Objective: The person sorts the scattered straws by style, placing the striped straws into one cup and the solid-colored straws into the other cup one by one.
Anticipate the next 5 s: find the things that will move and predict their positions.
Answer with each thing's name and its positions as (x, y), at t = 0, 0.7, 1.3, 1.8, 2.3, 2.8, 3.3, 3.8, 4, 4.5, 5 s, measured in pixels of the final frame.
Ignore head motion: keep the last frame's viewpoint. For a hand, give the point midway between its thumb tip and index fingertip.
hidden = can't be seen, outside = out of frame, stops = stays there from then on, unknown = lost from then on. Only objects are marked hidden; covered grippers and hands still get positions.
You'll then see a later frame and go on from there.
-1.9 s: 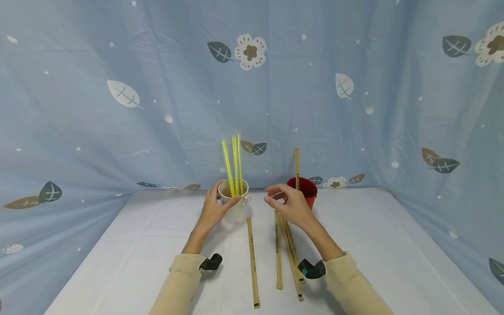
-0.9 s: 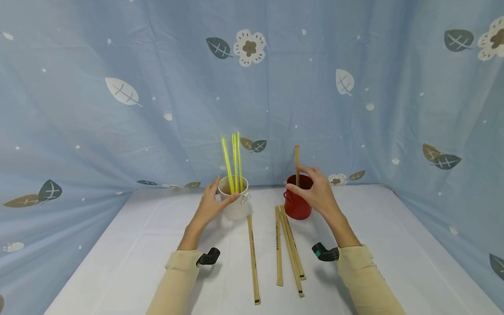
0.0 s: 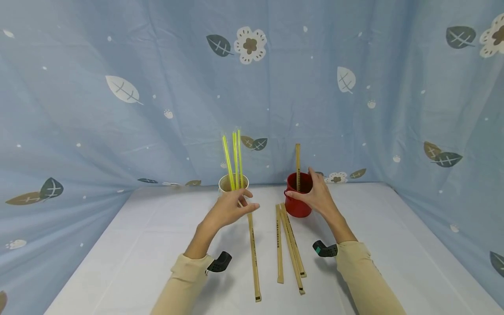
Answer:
brown paper-wrapped straw: (254, 255) (254, 255) (247, 257) (244, 253) (253, 235) (261, 225) (271, 201) (276, 174) (279, 164) (290, 148) (297, 163)
left hand: (254, 204) (253, 235) (256, 235) (255, 231) (263, 217) (270, 202) (271, 179) (272, 153) (276, 145) (287, 133) (295, 151)

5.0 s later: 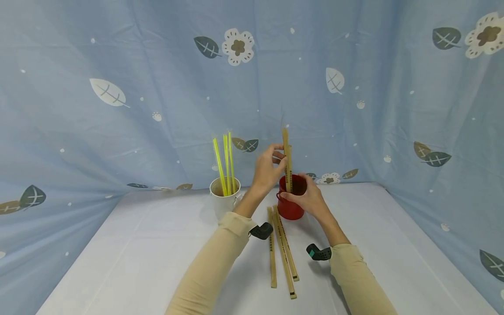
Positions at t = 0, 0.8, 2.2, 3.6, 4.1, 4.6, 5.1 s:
left hand: (286, 153) (287, 165) (274, 194) (273, 228) (268, 239) (264, 238) (264, 229)

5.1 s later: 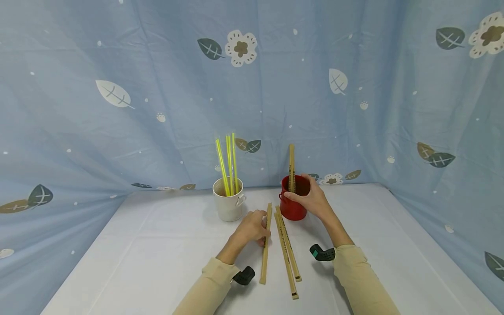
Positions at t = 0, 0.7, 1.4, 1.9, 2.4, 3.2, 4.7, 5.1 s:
brown paper-wrapped straw: (266, 243) (268, 230) (270, 210) (273, 189) (274, 170) (284, 150) (298, 172) (298, 172)
left hand: (267, 228) (268, 211) (271, 193) (273, 177) (272, 158) (283, 142) (293, 166) (283, 173)

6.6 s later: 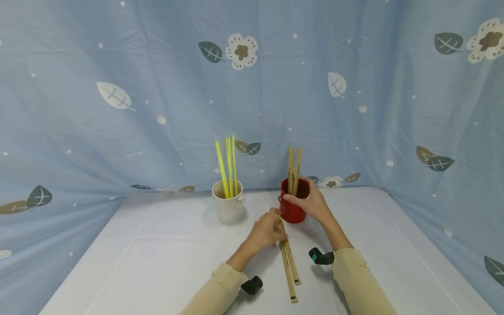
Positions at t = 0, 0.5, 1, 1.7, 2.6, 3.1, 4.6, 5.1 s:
brown paper-wrapped straw: (284, 258) (285, 259) (283, 260) (276, 258) (273, 255) (270, 247) (274, 180) (275, 160)
left hand: (283, 227) (283, 235) (281, 246) (277, 246) (274, 244) (272, 227) (272, 168) (272, 154)

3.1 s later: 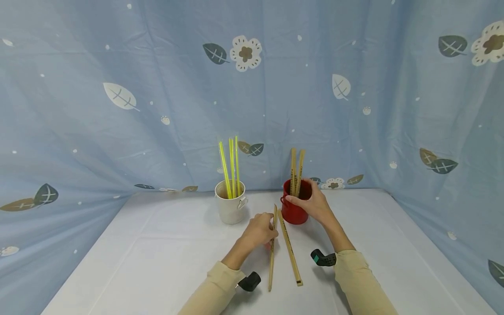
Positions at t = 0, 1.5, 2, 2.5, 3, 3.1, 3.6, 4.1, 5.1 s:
brown paper-wrapped straw: (272, 248) (277, 180) (278, 161) (281, 157) (287, 160) (289, 164) (293, 173) stops
left hand: (274, 227) (275, 168) (275, 155) (279, 149) (286, 154) (287, 156) (292, 171) (293, 175) (287, 177)

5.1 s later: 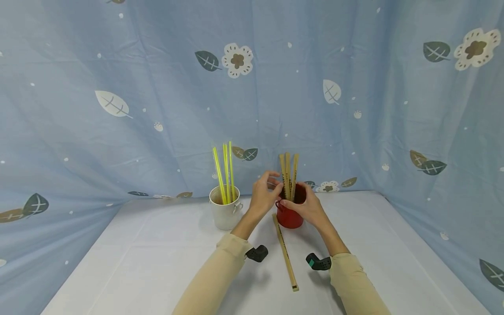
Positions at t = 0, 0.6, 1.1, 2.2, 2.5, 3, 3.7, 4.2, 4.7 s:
brown paper-wrapped straw: (285, 252) (285, 252) (285, 252) (285, 252) (285, 252) (278, 252) (274, 252) (272, 249) (270, 244)
left hand: (280, 181) (277, 193) (276, 205) (283, 240) (284, 247) (279, 247) (274, 246) (271, 244) (269, 231)

